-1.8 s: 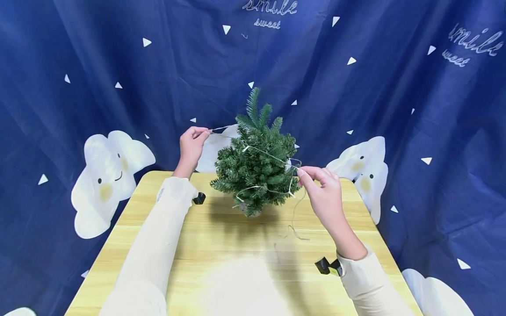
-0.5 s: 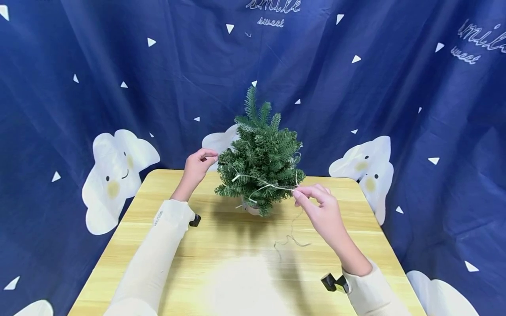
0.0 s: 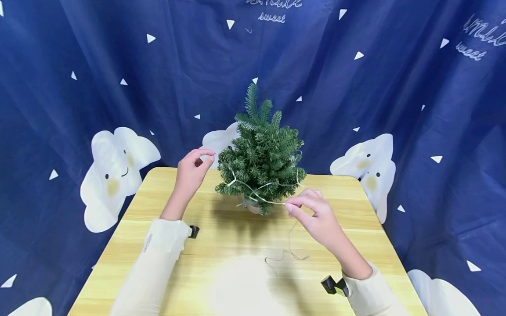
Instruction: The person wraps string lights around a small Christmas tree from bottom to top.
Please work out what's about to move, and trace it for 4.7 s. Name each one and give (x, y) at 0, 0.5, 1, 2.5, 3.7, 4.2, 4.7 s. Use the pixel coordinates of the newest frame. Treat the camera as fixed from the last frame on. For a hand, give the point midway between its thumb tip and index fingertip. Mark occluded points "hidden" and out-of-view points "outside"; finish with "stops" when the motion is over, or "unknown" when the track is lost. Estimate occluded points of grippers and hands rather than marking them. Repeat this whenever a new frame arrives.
white string lights: (265, 195) (282, 190) (284, 185) (300, 164) (316, 169) (318, 164) (319, 173)
left hand: (214, 156) (274, 196) (280, 185) (289, 151) (312, 152) (317, 147) (322, 150)
right hand: (286, 209) (288, 195) (288, 191) (314, 177) (316, 166) (323, 164) (325, 157)

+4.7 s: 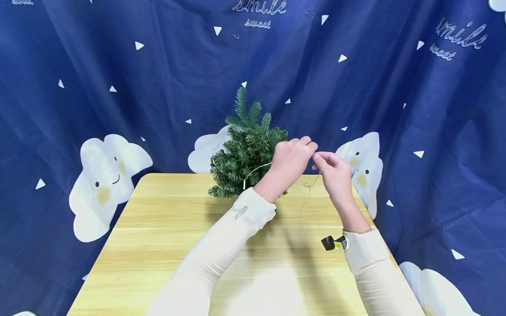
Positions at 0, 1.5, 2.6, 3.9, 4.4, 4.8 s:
white string lights: (308, 171) (296, 155) (285, 154) stops
left hand: (311, 149) (310, 131) (300, 111) (290, 104) (281, 106) (273, 102)
right hand: (313, 155) (326, 136) (305, 138) (293, 144) (299, 137) (295, 125)

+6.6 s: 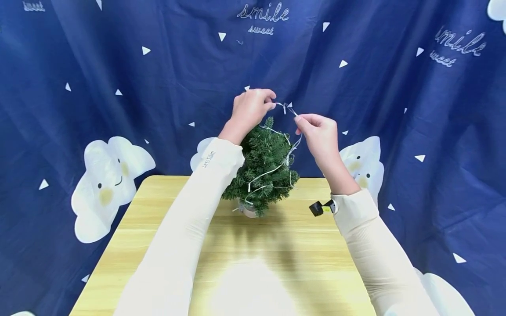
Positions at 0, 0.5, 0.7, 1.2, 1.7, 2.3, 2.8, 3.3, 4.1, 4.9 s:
white string lights: (287, 155) (284, 155) (283, 156) (275, 152) (268, 159) (264, 159) (256, 155) (254, 152) (256, 151) (251, 161)
left hand: (274, 100) (281, 96) (277, 93) (260, 84) (245, 82) (233, 91) (225, 109) (224, 120) (228, 135) (226, 133)
right hand: (294, 119) (282, 105) (277, 104) (269, 111) (259, 111) (250, 113) (248, 130) (253, 139) (265, 157) (260, 161)

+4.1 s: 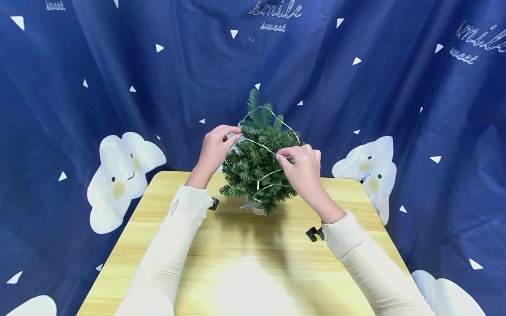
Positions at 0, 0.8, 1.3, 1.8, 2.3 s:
white string lights: (266, 149) (261, 158) (261, 160) (260, 158) (269, 149)
right hand: (275, 154) (270, 159) (272, 168) (264, 174) (286, 144)

